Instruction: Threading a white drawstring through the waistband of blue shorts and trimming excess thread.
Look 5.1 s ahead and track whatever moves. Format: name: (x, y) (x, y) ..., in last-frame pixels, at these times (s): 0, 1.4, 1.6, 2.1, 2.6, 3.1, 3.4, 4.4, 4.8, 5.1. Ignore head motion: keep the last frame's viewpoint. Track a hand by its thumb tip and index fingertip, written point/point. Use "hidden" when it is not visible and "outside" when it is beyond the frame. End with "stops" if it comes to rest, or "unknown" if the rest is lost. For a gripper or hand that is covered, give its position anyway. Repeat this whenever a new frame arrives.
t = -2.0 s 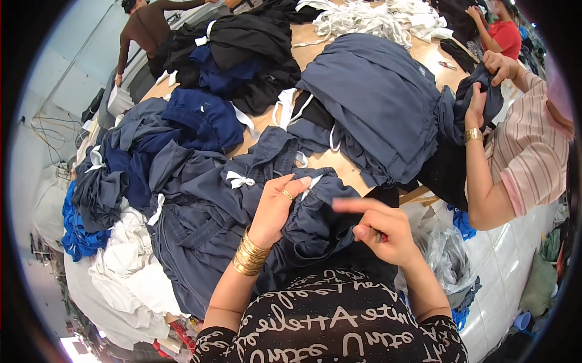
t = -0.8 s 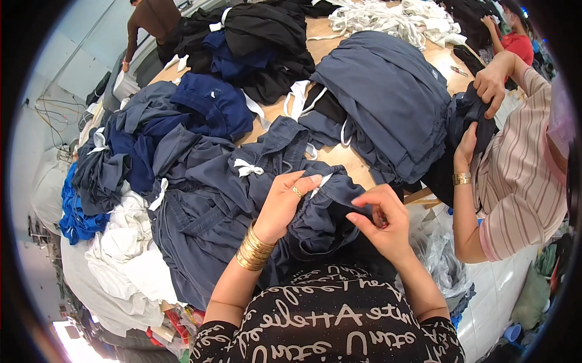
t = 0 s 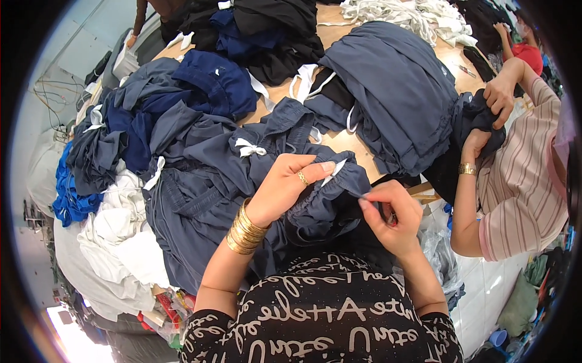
gray-blue shorts with white drawstring: (327, 201) (333, 213) (333, 215) (331, 222) (334, 219) (334, 214) (335, 216) (337, 217) (348, 218) (349, 213)
small thread snips: (388, 214) (397, 173) (403, 175) (408, 175) (414, 174) (419, 174) (421, 174) (414, 174) (407, 177) (403, 189)
left hand: (328, 164)/(319, 184) (305, 218)/(315, 205) (303, 219)/(308, 207) (278, 208)/(288, 194) (287, 203)/(297, 187) (308, 200)/(317, 194) (307, 198)/(318, 195) (290, 224)/(307, 192) (322, 213)/(344, 194) (315, 182)/(335, 172)
right hand: (362, 204)/(369, 196) (380, 199)/(381, 195) (381, 200)/(381, 194) (380, 239)/(378, 230) (382, 236)/(384, 222) (389, 190)/(397, 186) (391, 190)/(400, 188) (387, 191)/(387, 188) (384, 193)/(374, 189) (375, 204)/(374, 204)

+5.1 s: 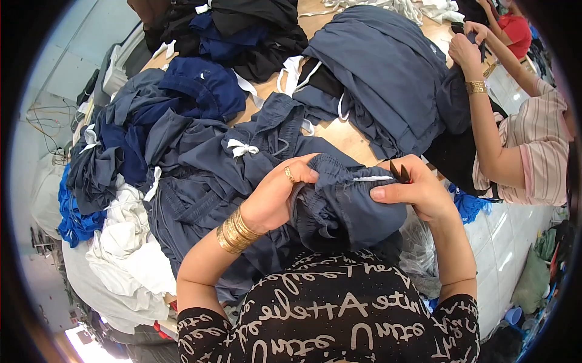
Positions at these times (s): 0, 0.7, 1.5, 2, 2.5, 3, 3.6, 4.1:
gray-blue shorts with white drawstring: (346, 204) (349, 208) (348, 201) (360, 188) (381, 171) (382, 162) (376, 162) (385, 163)
small thread snips: (400, 173) (393, 176) (397, 171) (409, 163) (427, 141) (413, 125) (411, 153) (411, 116)
left hand: (307, 175)/(329, 163) (329, 160)/(344, 171) (336, 170)/(341, 176) (342, 134)/(347, 145) (374, 125)/(376, 132) (371, 118)/(376, 117) (365, 120)/(371, 120) (372, 121)/(379, 125)
right hand: (372, 193)/(371, 192) (373, 205)/(357, 183) (375, 185)/(371, 183) (394, 182)/(384, 170) (411, 153)/(406, 144) (402, 120)/(408, 117) (401, 140)/(406, 137) (396, 115)/(398, 116)

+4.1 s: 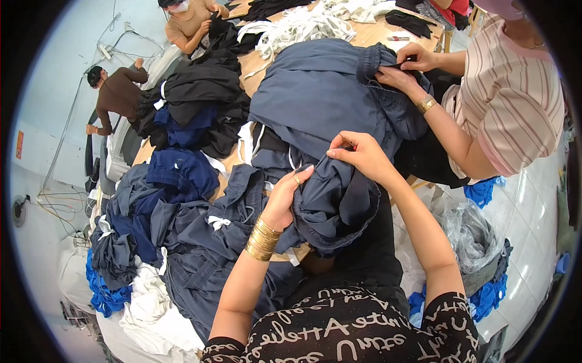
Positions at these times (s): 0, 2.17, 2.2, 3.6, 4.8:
small thread snips: (348, 146) (355, 214) (355, 214) (354, 202) hidden
left hand: (307, 170)/(319, 170) (307, 174)/(315, 168) (307, 174)/(315, 168) (320, 175)/(329, 173) (315, 179)/(324, 176)
right hand: (331, 153)/(335, 153) (336, 205)/(341, 201) (337, 206)/(342, 202) (346, 191)/(338, 181) (352, 181)/(345, 174)

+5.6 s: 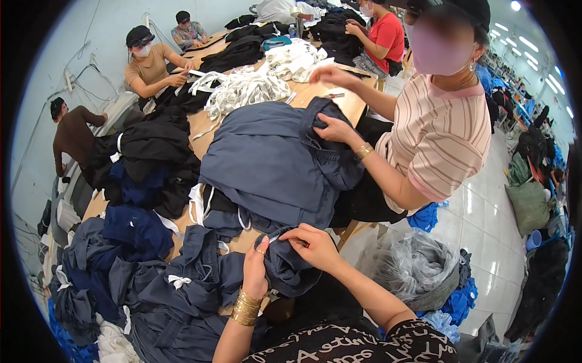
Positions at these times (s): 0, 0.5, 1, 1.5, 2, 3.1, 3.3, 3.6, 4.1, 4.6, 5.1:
gray-blue shorts with white drawstring: (286, 263) (286, 264) (288, 267) (283, 273) (278, 276) (270, 285) (275, 283) (280, 285) (269, 275) (273, 273) (273, 278)
small thread snips: (303, 243) (303, 251) (295, 259) (301, 235) (295, 236) (298, 242) (300, 239) (289, 237) (289, 264) (312, 221) (298, 221)
left hand: (265, 239)/(272, 236) (262, 239)/(270, 236) (266, 242)/(275, 240) (268, 245)/(278, 245) (261, 262)/(269, 259) (243, 262)/(255, 265) (249, 263)/(261, 263) (268, 275)/(274, 269) (250, 246)/(256, 244) (259, 243)/(270, 247) (260, 248)/(273, 256)
right hand: (293, 240)/(286, 235) (288, 247)/(280, 241) (285, 256)/(284, 248) (289, 254)/(278, 238) (283, 252)/(283, 249) (288, 261)/(297, 258) (289, 258)/(295, 253) (277, 253)/(280, 246) (279, 260)/(279, 254) (289, 225)/(294, 226) (281, 230)/(285, 232)

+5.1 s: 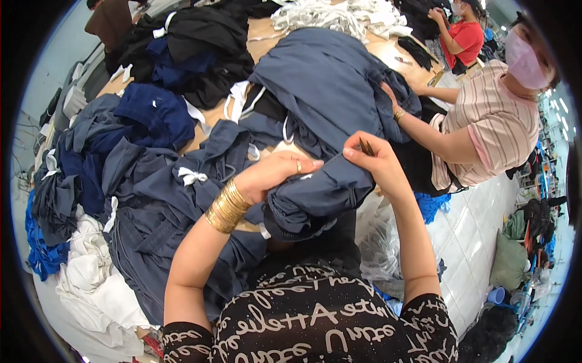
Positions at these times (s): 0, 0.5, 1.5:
gray-blue shorts with white drawstring: (316, 198) (307, 193) (289, 191)
small thread snips: (366, 148) (344, 135) (300, 137)
left hand: (318, 160)/(324, 174) (312, 175)/(317, 171) (272, 170)/(281, 168)
right hand: (345, 150)/(347, 153) (326, 155)/(329, 151) (290, 146)/(290, 147)

